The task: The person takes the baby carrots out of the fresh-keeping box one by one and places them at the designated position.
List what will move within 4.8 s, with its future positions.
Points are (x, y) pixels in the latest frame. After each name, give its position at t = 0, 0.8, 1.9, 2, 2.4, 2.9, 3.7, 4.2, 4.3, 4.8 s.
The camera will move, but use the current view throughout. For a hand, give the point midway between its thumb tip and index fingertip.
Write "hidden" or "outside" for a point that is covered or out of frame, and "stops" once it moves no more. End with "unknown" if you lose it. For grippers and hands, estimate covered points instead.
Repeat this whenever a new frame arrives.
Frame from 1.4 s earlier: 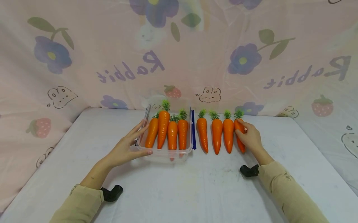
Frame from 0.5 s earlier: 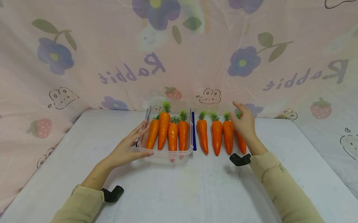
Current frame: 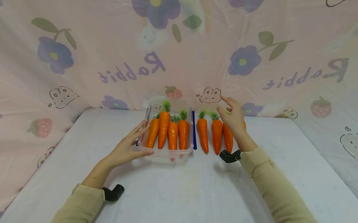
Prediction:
orange toy carrot: (164, 126) (164, 126) (164, 126) (164, 126) (163, 125) (165, 126) (168, 115) (176, 109) (178, 109) (187, 110)
right hand: (222, 101) (192, 103) (161, 116) (160, 118) (157, 124) (159, 126) (161, 112) (170, 106) (172, 106) (182, 106)

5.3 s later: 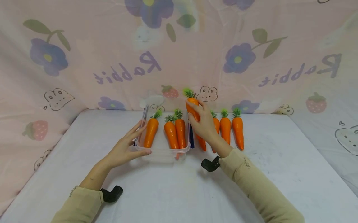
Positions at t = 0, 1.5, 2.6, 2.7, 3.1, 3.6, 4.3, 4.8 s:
orange toy carrot: (195, 111) (229, 124) (247, 127) (248, 128) stops
right hand: (189, 107) (226, 119) (247, 121) (247, 122) (247, 124) (248, 124) (241, 115) (228, 111)

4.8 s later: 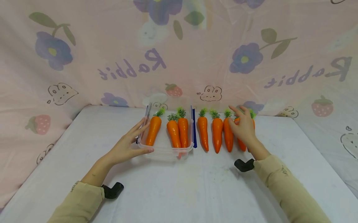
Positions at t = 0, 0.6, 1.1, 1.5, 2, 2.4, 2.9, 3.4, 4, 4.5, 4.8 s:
orange toy carrot: (173, 133) (173, 133) (173, 133) (173, 133) (173, 133) (173, 133) (173, 133) (171, 132) (172, 130) (172, 123) (176, 116)
right hand: (232, 112) (216, 108) (204, 107) (195, 106) (182, 107) (171, 115) (165, 123) (164, 135) (162, 127) (163, 117) (167, 110)

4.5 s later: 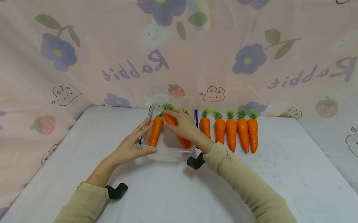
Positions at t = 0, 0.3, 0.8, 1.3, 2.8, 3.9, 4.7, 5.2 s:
orange toy carrot: (175, 123) (179, 117) (199, 112) (215, 114) (251, 124) (263, 132) stops
right hand: (166, 118) (170, 110) (191, 105) (207, 107) (248, 116) (263, 122) (264, 122) (257, 115)

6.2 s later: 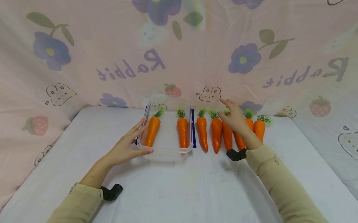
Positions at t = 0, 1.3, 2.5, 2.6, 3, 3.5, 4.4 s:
orange toy carrot: (182, 131) (182, 131) (176, 132) (175, 132) (174, 132) (172, 129) (176, 112)
right hand: (222, 105) (181, 106) (169, 126) (168, 129) (168, 132) (164, 126) (171, 110)

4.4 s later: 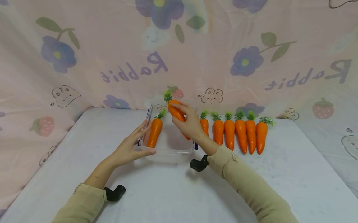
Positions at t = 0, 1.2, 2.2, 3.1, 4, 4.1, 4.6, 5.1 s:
orange toy carrot: (178, 114) (213, 113) (244, 125) (270, 129) (270, 137) (270, 137) (271, 137) (270, 144)
right hand: (173, 111) (209, 111) (242, 121) (271, 124) (273, 131) (272, 130) (275, 125) (261, 111)

